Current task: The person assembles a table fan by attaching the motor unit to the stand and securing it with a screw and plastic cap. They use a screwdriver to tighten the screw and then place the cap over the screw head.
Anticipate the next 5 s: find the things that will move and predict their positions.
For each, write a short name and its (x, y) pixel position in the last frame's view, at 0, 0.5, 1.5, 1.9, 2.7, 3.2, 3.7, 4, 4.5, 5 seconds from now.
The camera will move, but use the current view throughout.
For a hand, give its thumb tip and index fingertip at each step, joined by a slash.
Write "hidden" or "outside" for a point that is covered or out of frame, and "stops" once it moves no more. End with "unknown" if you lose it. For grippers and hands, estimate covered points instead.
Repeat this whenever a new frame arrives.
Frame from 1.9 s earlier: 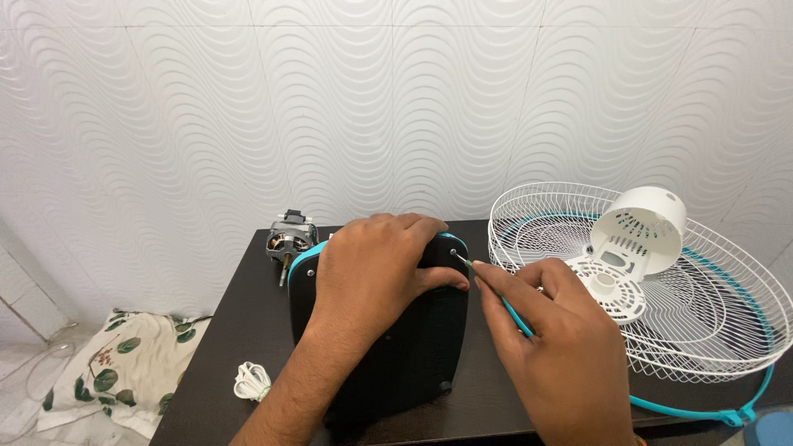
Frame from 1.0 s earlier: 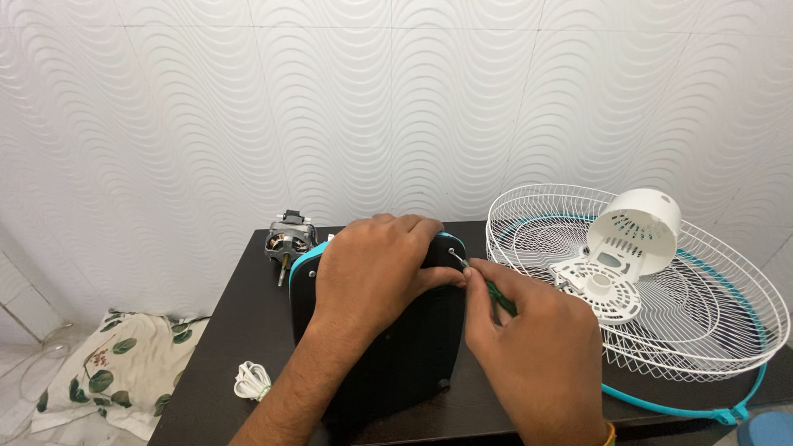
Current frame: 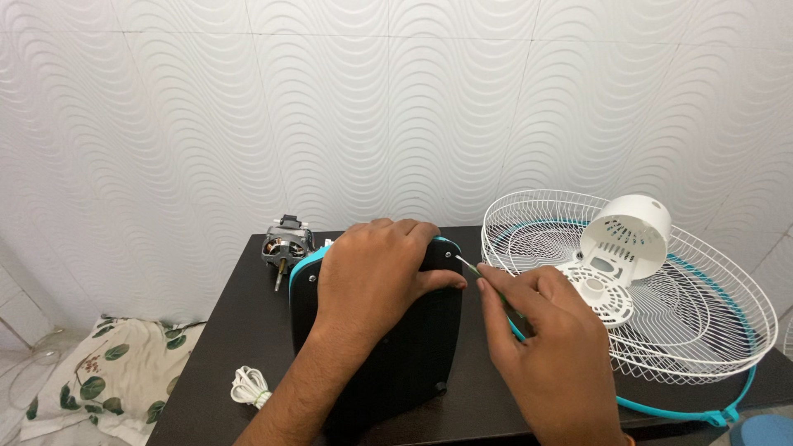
green screwdriver: (494, 292) (489, 296) (483, 292) (481, 294) (473, 276) (492, 291) (488, 296) (488, 296) (484, 294) (482, 289)
right hand: (481, 294)/(482, 258) (472, 293)/(476, 265) (466, 291)/(468, 260) (459, 280)/(471, 291) (477, 265)/(459, 294) (478, 291)/(477, 262) (470, 290)/(470, 264) (470, 297)/(469, 264) (465, 286)/(471, 267) (459, 273)/(466, 266)

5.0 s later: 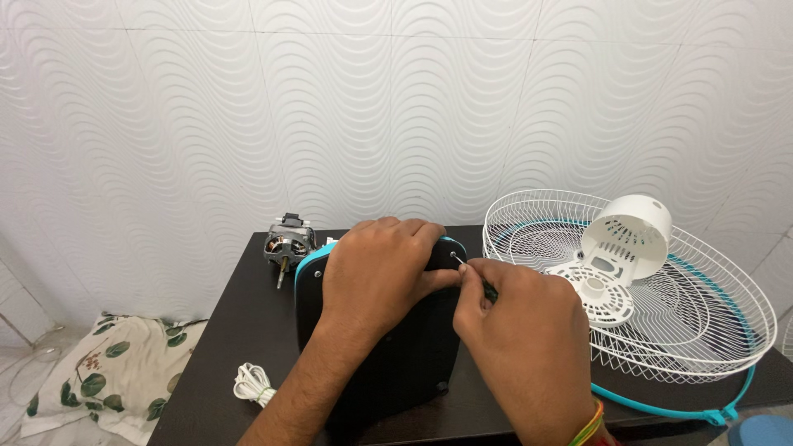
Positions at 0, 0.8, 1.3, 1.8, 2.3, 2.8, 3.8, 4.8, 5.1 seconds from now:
green screwdriver: (486, 289) (465, 265) (469, 267) (466, 271) (498, 303) (491, 272) (525, 291) (536, 303) (547, 311)
turquoise fan stand: (395, 346) (396, 347) (396, 346) (393, 347) (392, 344) (394, 325) (406, 334) (412, 334) (416, 337)
left hand: (460, 282)/(427, 239) (463, 282)/(420, 255) (466, 285)/(425, 248) (461, 284)/(425, 244) (453, 276)/(427, 233) (398, 242)/(393, 236) (261, 260)/(286, 283) (313, 236)/(326, 243) (313, 230)/(326, 237)
right hand: (463, 273)/(469, 266) (464, 271)/(481, 293) (469, 264)/(469, 299) (477, 265)/(466, 299) (493, 271)/(485, 316) (433, 295)/(445, 237) (479, 320)/(481, 262) (491, 333)/(491, 273) (500, 336)/(504, 277)

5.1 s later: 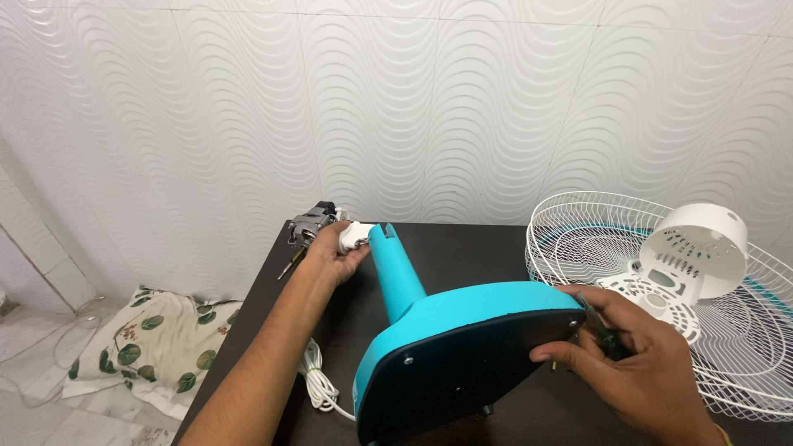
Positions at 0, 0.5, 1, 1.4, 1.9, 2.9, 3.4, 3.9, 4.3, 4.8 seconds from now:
green screwdriver: (602, 334) (602, 347) (603, 360) (598, 392) hidden hidden (421, 443) (412, 424) (405, 430) (401, 430)
turquoise fan stand: (451, 347) (452, 351) (445, 353) (433, 365) (407, 351) (393, 349) (382, 354) (377, 340) stops
metal fan motor unit: (315, 225) (312, 225) (316, 219) (315, 202) (318, 148) (338, 51) (346, 40) (349, 40) (337, 56) (339, 58)
left hand: (343, 222)/(356, 230) (353, 220)/(357, 224) (357, 224)/(362, 228) (360, 215)/(358, 219) (369, 183)/(363, 188) (381, 137)/(369, 128) (381, 138)/(361, 120) (373, 154)/(345, 135) (366, 171)/(336, 157) (370, 178)/(340, 167)
right hand: (545, 356)/(553, 292) (545, 365)/(552, 303) (540, 373)/(557, 316) (546, 380)/(558, 345) (510, 426)/(507, 389) (437, 425)/(432, 388) (420, 431)/(418, 400) (407, 424)/(402, 398) (407, 393)/(428, 378) (386, 408)/(402, 377)

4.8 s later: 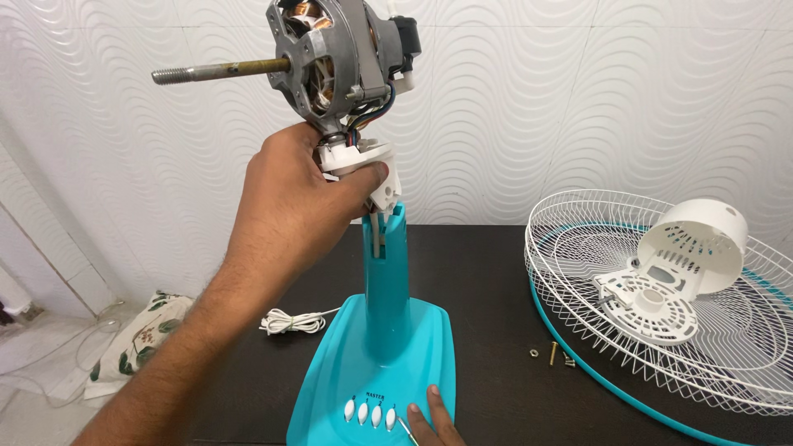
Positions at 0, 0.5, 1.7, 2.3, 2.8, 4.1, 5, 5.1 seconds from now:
green screwdriver: (411, 434) (425, 434) (480, 295) (494, 312) stops
turquoise fan stand: (385, 341) (398, 341) (397, 326) (397, 326) (397, 326) (401, 321) (406, 311) (406, 311)
metal fan motor unit: (341, 59) (348, 69) (364, 60) (370, 55) (381, 61) (406, 64) (406, 72) (403, 79)
left hand: (373, 174)/(345, 165) (391, 172)/(366, 162) (394, 158)/(376, 147) (401, 154)/(380, 138) (401, 164)/(380, 142) (428, 240)/(408, 213) (417, 234)/(404, 218) (419, 234)/(404, 217)
right hand: (396, 411)/(412, 380) (392, 417)/(403, 391) (480, 301)/(487, 298) (473, 125)/(449, 132) (405, 131)/(387, 141) (430, 82)/(398, 95) (409, 101)/(407, 95) (407, 111)/(406, 101)

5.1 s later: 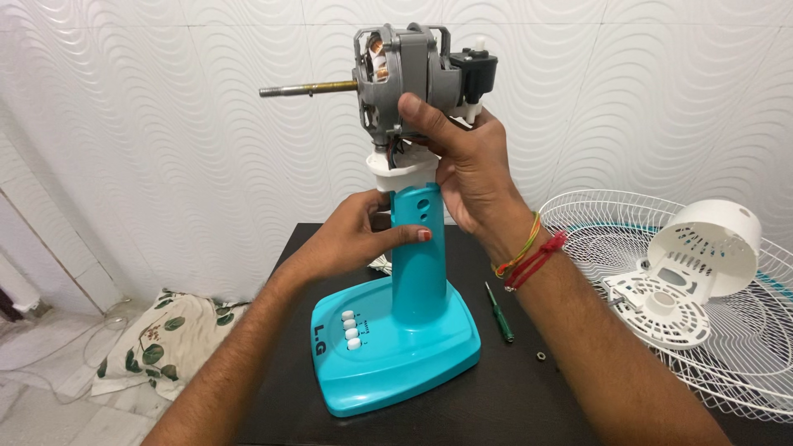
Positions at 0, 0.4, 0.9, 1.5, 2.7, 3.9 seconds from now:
left hand: (425, 236)/(409, 218) (424, 232)/(406, 197) (392, 128)/(377, 99) (417, 97)/(396, 101) (428, 90)/(393, 87) (435, 89)/(392, 85)
right hand: (413, 113)/(412, 102) (404, 121)/(410, 106) (423, 114)/(411, 114) (435, 120)/(404, 121) (391, 204)/(423, 174) (389, 208)/(418, 172)

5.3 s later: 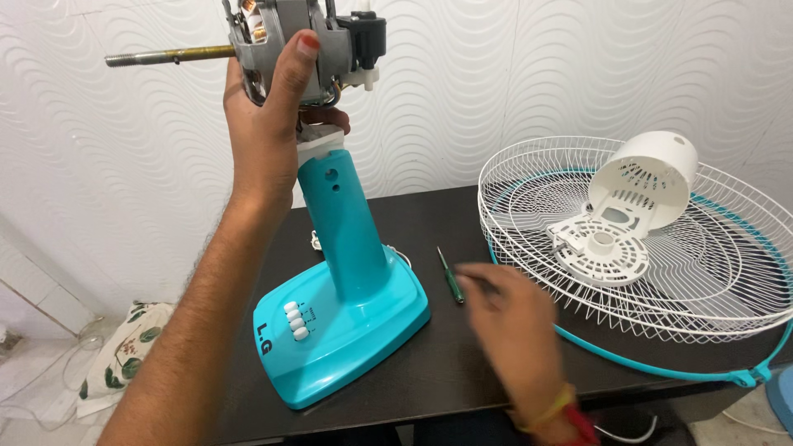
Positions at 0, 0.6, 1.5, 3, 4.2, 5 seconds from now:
metal fan motor unit: (294, 47) (297, 49) (299, 50) (300, 52) (301, 53) (307, 56)
long brass bolt: hidden (508, 305) (490, 291) (331, 185) (328, 180) (333, 176)
left hand: (307, 65)/(290, 48) (310, 67)/(293, 46) (311, 74)/(294, 56) (299, 81)/(295, 62) (304, 88)/(298, 71) (315, 116)/(314, 105)
right hand: (459, 282)/(461, 266) (502, 315)/(513, 294) (489, 297)/(498, 285) (342, 199)/(337, 184) (341, 191)/(334, 177) (344, 183)/(348, 173)

